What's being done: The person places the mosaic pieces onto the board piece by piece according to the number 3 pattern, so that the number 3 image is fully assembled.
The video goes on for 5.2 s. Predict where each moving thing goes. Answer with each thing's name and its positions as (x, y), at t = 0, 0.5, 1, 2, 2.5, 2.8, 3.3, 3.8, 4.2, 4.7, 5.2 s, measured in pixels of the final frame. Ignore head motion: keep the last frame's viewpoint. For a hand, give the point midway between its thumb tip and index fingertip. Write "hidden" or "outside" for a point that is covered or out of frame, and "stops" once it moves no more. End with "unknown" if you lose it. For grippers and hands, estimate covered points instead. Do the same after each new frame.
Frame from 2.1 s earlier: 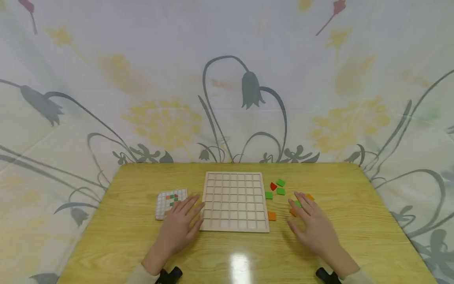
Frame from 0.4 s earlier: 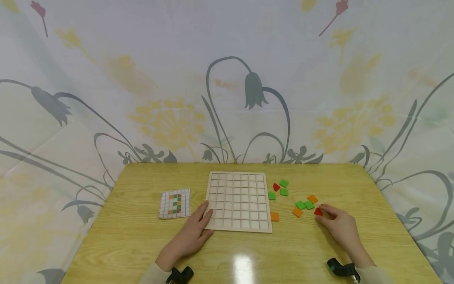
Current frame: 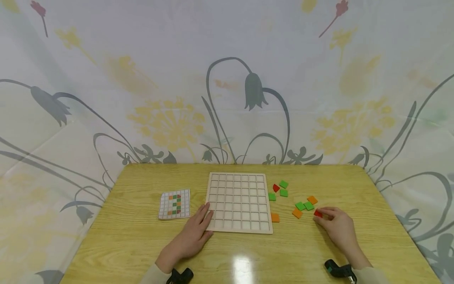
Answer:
red quarter-circle tile: (318, 213) (317, 212) (320, 210) (281, 191) (261, 184) (252, 181) (248, 183) (246, 183) stops
right hand: (316, 213) (314, 212) (316, 209) (279, 192) (259, 185) (251, 182) (247, 184) stops

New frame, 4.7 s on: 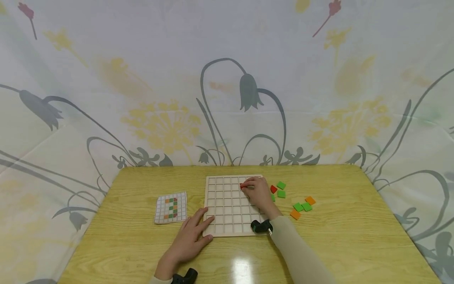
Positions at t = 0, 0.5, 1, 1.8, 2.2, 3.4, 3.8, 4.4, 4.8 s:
right hand: (243, 188) (243, 187) (245, 186) (260, 181) (266, 186) (272, 200) (272, 202) (272, 201) (269, 198)

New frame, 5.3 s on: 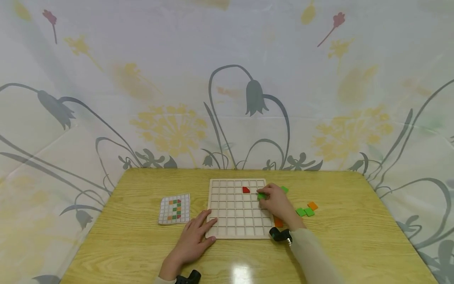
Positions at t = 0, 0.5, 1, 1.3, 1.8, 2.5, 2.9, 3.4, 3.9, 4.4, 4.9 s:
green square tile: (262, 196) (249, 191) (240, 190) stops
right hand: (260, 195) (249, 191) (241, 189) (240, 190) (240, 190) (240, 190) (241, 187) (253, 183) (268, 190) (278, 202) (277, 216)

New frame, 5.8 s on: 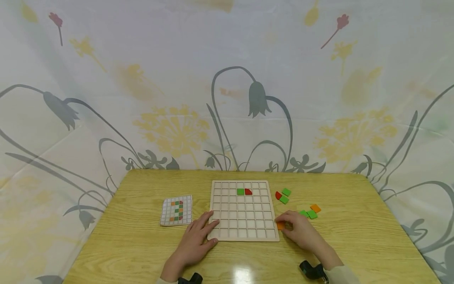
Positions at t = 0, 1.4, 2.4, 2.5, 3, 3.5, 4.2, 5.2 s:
orange square tile: (281, 226) (268, 213) (244, 200) (242, 198) (236, 193) stops
right hand: (278, 224) (266, 212) (243, 199) (241, 198) (235, 192) (234, 192) stops

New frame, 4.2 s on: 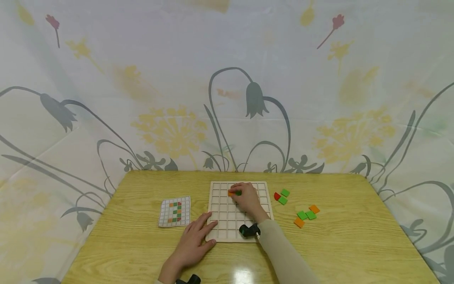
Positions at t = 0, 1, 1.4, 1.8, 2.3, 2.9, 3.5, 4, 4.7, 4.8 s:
right hand: (231, 192) (233, 189) (240, 183) (250, 182) (268, 188) (283, 198) stops

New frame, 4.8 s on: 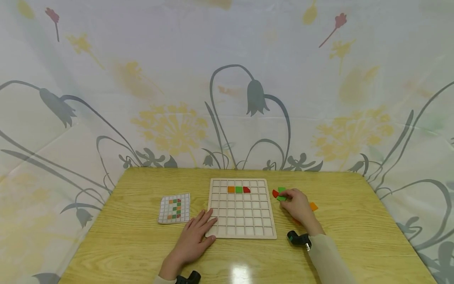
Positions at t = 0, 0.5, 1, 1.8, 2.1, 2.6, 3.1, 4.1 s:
green square tile: (282, 198) (280, 195) (267, 194) (251, 195) (249, 197) stops
right hand: (282, 198) (279, 195) (265, 194) (251, 195) stops

